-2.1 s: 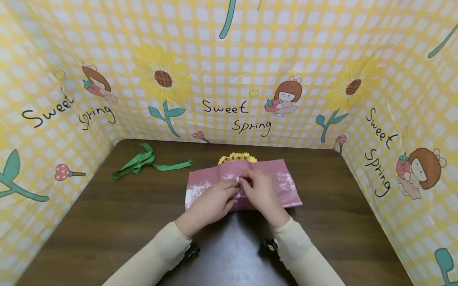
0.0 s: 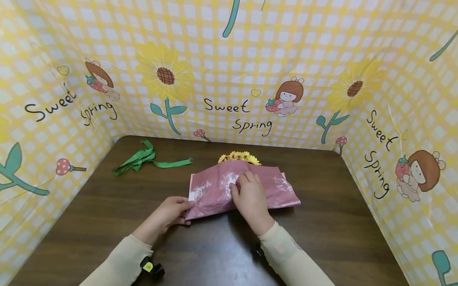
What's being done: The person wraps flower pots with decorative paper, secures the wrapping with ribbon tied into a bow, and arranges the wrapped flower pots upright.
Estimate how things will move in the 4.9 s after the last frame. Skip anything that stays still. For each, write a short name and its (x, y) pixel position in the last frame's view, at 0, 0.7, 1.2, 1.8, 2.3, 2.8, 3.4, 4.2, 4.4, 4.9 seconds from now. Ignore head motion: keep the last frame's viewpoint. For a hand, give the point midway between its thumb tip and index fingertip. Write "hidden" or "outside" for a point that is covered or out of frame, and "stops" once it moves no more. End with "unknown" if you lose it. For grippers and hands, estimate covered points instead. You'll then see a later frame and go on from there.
left hand: (188, 202) (189, 201) (188, 202) (191, 194) (190, 195) (189, 208) (188, 197) (197, 188) (200, 187) (209, 184)

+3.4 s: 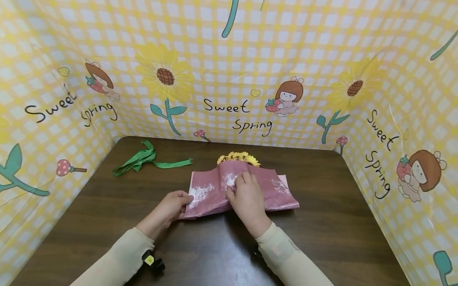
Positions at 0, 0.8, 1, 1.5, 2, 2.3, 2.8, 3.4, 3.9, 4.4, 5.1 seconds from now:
left hand: (188, 198) (197, 188) (200, 187) (209, 185) (213, 185) (214, 185) (218, 184) (223, 185) stops

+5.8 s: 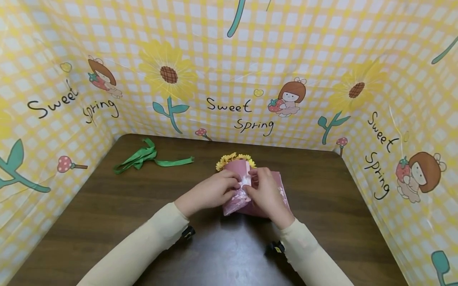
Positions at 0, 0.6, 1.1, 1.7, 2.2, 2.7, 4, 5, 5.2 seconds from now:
pot of yellow sunflowers: (235, 159) (237, 159) (235, 159) (225, 161) (223, 161) (225, 160) stops
right hand: (238, 180) (240, 205) (238, 208) (233, 213) (266, 176) (272, 188) (273, 191) (275, 184) (274, 188)

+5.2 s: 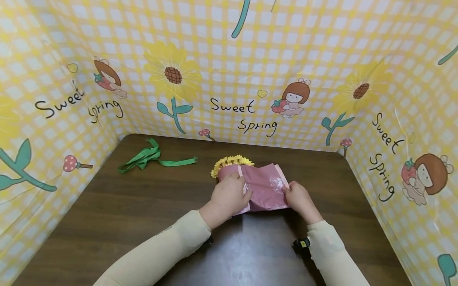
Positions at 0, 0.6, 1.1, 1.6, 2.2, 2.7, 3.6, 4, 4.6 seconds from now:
pink wrapping paper: (252, 188) (253, 185) (253, 186) (254, 186) (253, 186) (253, 186) (250, 188) (246, 188) (242, 190)
right hand: (277, 188) (279, 180) (278, 178) (279, 180) (275, 175) (272, 174) (263, 172) (253, 170) (236, 173)

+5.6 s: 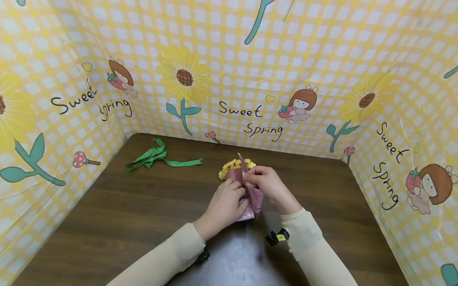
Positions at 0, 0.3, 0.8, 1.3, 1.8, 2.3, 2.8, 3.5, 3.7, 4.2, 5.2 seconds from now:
left hand: (238, 196) (236, 197) (233, 199) (230, 196) (226, 193) (228, 187) (229, 189) (229, 191) (229, 192) (230, 191) (232, 195)
right hand: (237, 177) (235, 178) (230, 180) (233, 173) (234, 177) (234, 180) (239, 177) (236, 190) (238, 205) (244, 206) (244, 213)

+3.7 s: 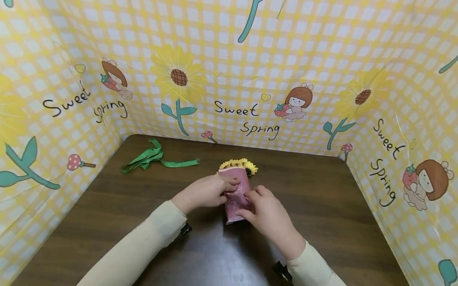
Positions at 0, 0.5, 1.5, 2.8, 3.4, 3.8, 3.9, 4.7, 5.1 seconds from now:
left hand: (225, 192) (226, 191) (229, 195) (231, 189) (229, 192) (232, 200) (232, 201) (233, 203) (238, 202)
right hand: (234, 205) (241, 206) (241, 213) (234, 209) (228, 216) (249, 207) (250, 207) (245, 213) (248, 213)

